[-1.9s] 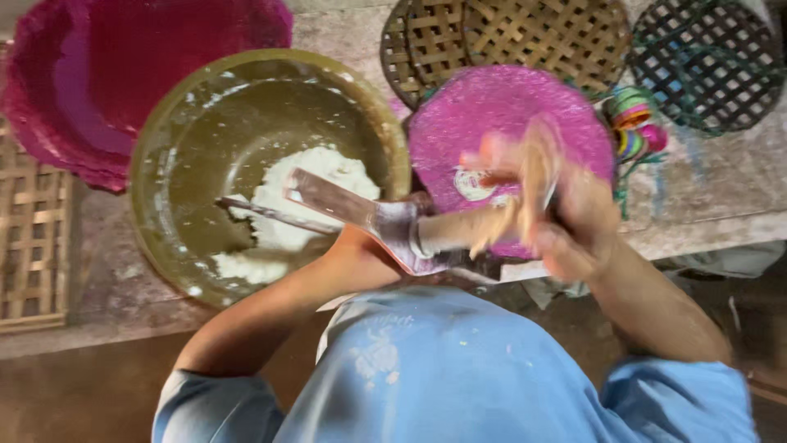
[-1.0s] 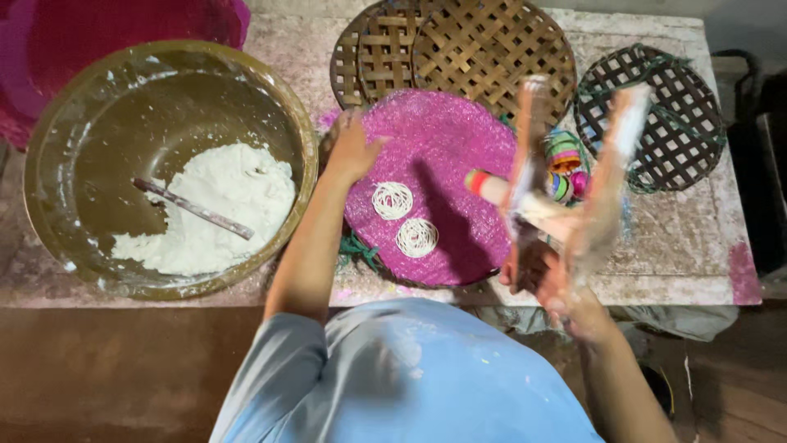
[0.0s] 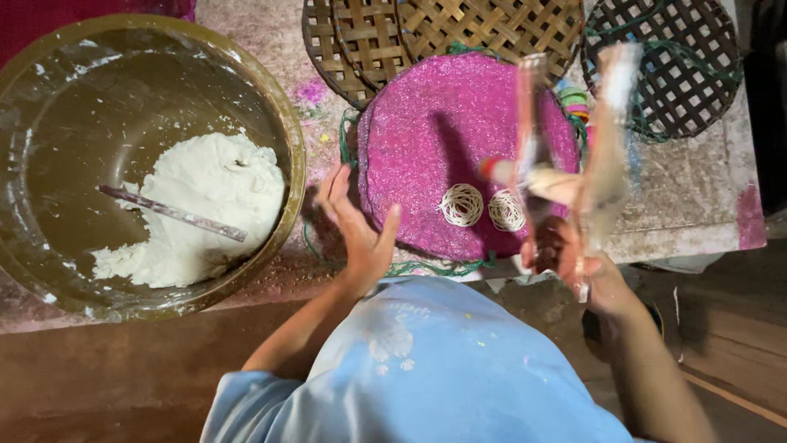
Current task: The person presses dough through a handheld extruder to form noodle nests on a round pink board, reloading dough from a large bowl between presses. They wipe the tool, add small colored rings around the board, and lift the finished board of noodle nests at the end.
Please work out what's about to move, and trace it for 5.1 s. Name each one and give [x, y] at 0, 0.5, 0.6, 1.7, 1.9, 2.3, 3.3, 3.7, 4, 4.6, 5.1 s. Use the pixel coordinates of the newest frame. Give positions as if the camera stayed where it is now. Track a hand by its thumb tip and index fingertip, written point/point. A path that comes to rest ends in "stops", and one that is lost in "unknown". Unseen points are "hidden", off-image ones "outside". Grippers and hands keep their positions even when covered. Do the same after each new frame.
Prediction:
wooden handheld noodle press: [566, 182] [481, 186] [476, 176] [440, 133] [447, 137] [470, 118] [415, 88] [432, 70] [441, 69] [468, 74] [471, 40]
left hand: [393, 196]/[343, 158] [388, 114]/[412, 85] [378, 98]/[391, 77] [346, 58]/[378, 49] [390, 103]/[408, 100] [374, 133]/[377, 102] [303, 14]/[334, 20] outside [377, 46]/[421, 73] outside outside
right hand: [582, 263]/[529, 226] [545, 212]/[500, 243] [537, 187]/[505, 227] [495, 163]/[489, 189] [501, 165]/[491, 191] [517, 155]/[497, 189] [472, 100]/[481, 146] [482, 84]/[489, 121] [484, 82]/[486, 119] [521, 81]/[504, 127] [513, 53]/[517, 90]

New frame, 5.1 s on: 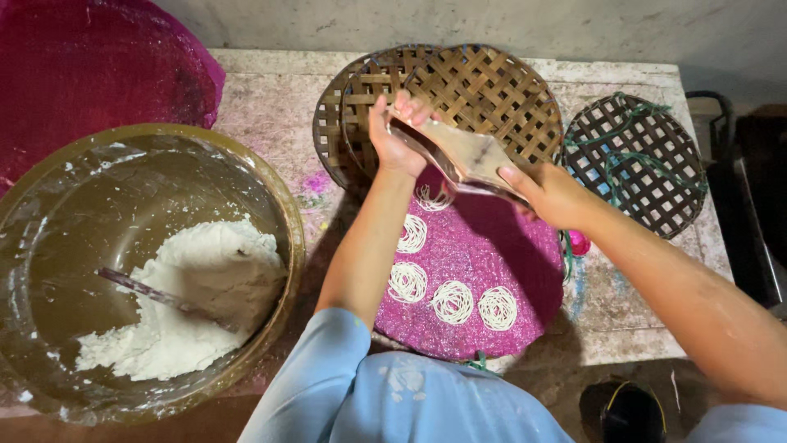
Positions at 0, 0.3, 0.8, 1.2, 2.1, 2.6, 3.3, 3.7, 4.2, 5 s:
wooden handheld noodle press: [464, 160] [457, 162] [467, 152] [499, 150] [462, 217] [477, 209] [513, 194] [377, 309] outside [77, 264]
left hand: [375, 83]/[395, 102] [371, 83]/[391, 102] [424, 120]/[456, 152] [421, 151]/[426, 131] [380, 138]/[404, 168] [409, 148]/[441, 163] [455, 221]/[449, 186] [425, 323]/[445, 279] [125, 425]/[160, 386] [111, 303]/[111, 284]
right hand: [501, 172]/[506, 199] [497, 173]/[506, 204] [506, 167]/[508, 194] [529, 179]/[520, 205] [512, 237]/[505, 247] [526, 230]/[520, 238] [540, 218]/[529, 236] [472, 373]/[484, 307] outside [100, 334]/[94, 251]

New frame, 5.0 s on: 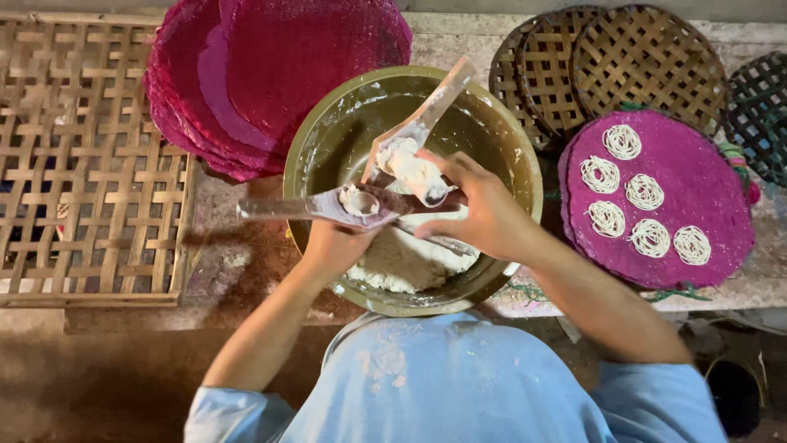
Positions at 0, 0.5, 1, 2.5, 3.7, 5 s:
wooden handheld noodle press: [381, 178] [389, 180] [347, 180] [388, 198] [351, 127] [391, 188]
flat dough spatula stick: [430, 236] [430, 236] [404, 228] [446, 215] [407, 191] [471, 211]
left hand: [382, 220]/[377, 205] [400, 200]/[385, 144] [372, 196]/[351, 171] [387, 223]/[379, 172] [369, 153]/[357, 110] [395, 214]/[391, 176]
right hand: [428, 230]/[427, 159] [463, 177]/[465, 153] [433, 239]/[422, 215] [471, 227]/[461, 220] [448, 231]/[434, 199] [467, 223]/[451, 209]

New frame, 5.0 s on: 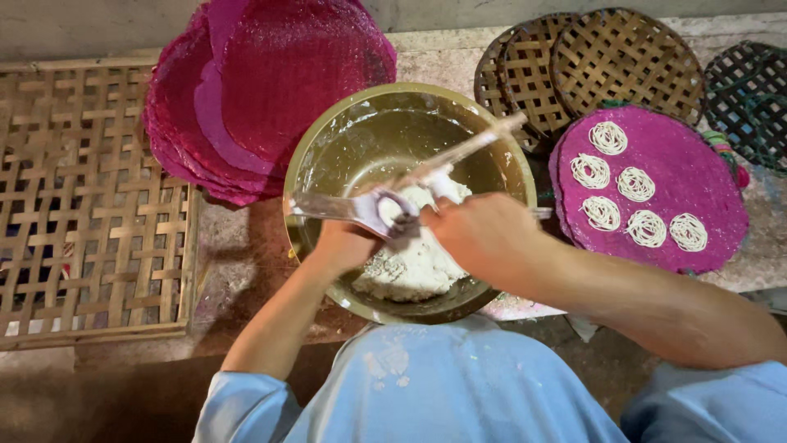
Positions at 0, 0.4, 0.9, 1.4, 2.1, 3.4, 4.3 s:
wooden handheld noodle press: [387, 199] [343, 152] [482, 218] [649, 300] outside [700, 196] [715, 188]
round pink mesh-covered tray: [649, 191] [649, 191] [649, 191] [649, 191] [609, 197] [649, 210] [684, 183]
flat dough spatula stick: [467, 215] [398, 211] [371, 239] stops
left hand: [394, 225]/[387, 188] [356, 178]/[323, 136] [431, 278]/[445, 260] [632, 295]/[630, 270] [578, 126]/[569, 128] [601, 123]/[599, 105] [642, 106]/[690, 81]
right hand: [464, 226]/[448, 215] [416, 233]/[400, 202] [578, 184]/[541, 115] [731, 312]/[757, 302] outside/[748, 243] outside/[710, 231] [772, 206]/[702, 244]

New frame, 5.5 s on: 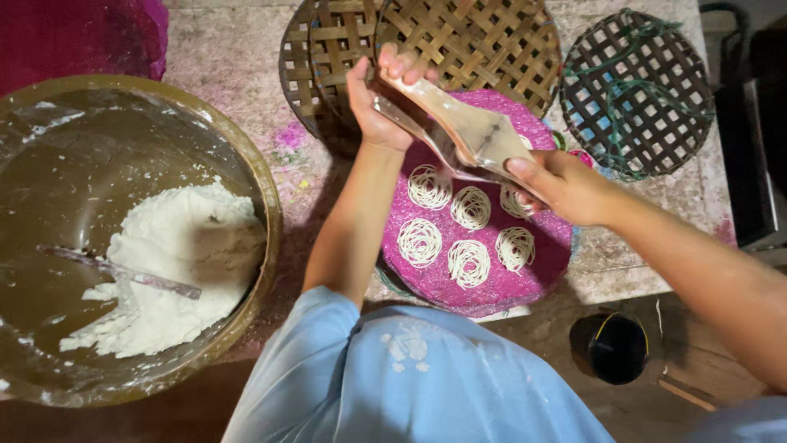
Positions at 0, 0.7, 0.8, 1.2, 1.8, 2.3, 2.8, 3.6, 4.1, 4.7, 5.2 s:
wooden handheld noodle press: [465, 135] [497, 122] [501, 125] [507, 121] [500, 115] [521, 108] [530, 93] [446, 84] [457, 75] [495, 66] [517, 77]
left hand: [359, 52]/[384, 64] [408, 141]/[415, 110] [388, 116]/[417, 92] [416, 20]/[444, 41] [408, 21]/[436, 41] [460, 55]/[496, 99] [430, 84]/[449, 83] [338, 7]/[370, 32] [358, 9]/[404, 18] [414, 82]/[406, 65] outside/[451, 12]
right hand: [515, 164]/[525, 200] [536, 155]/[521, 180] [543, 166]/[520, 197] [553, 148]/[550, 190] [547, 136]/[547, 178] [566, 130]/[561, 168] [569, 129]/[552, 162] [492, 102]/[494, 117] [500, 92]/[499, 100] [534, 87]/[527, 115] [557, 98]/[558, 106]

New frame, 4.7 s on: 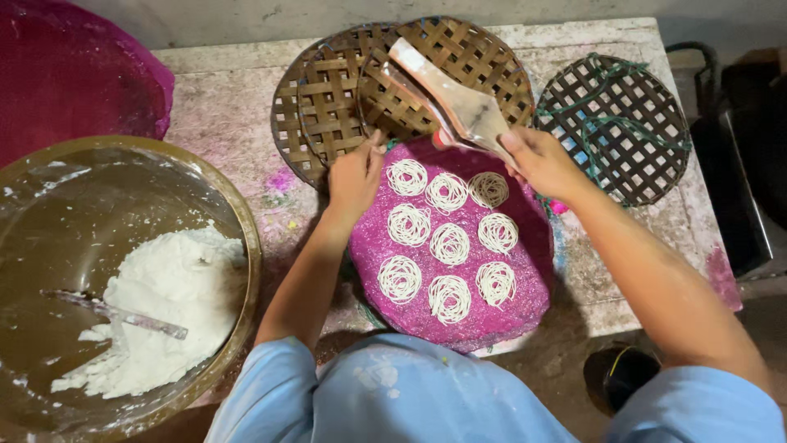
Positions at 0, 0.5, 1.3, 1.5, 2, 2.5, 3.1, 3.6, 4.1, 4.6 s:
wooden handheld noodle press: [461, 113] [482, 123] [495, 109] [493, 111] [530, 103] [622, 197] [604, 263] [556, 272] [651, 297] [718, 330]
round magenta mesh sheet: [68, 74] [68, 74] [68, 74] [68, 74] [68, 74] [68, 74] outside outside outside [451, 210]
left hand: [388, 130]/[383, 115] [389, 36]/[415, 70] [404, 39]/[430, 60] [430, 58]/[467, 67] [477, 91]/[478, 79] [331, 131]/[318, 106] outside outside [117, 46]/outside [458, 244]/[481, 222]
right hand: [497, 131]/[497, 156] [522, 140]/[527, 146] [536, 122]/[545, 140] [536, 123]/[544, 146] [565, 123]/[561, 146] [628, 248]/[592, 222] [623, 302]/[570, 287] [555, 315]/[514, 317] [620, 363]/[572, 326] [691, 389]/[642, 347]

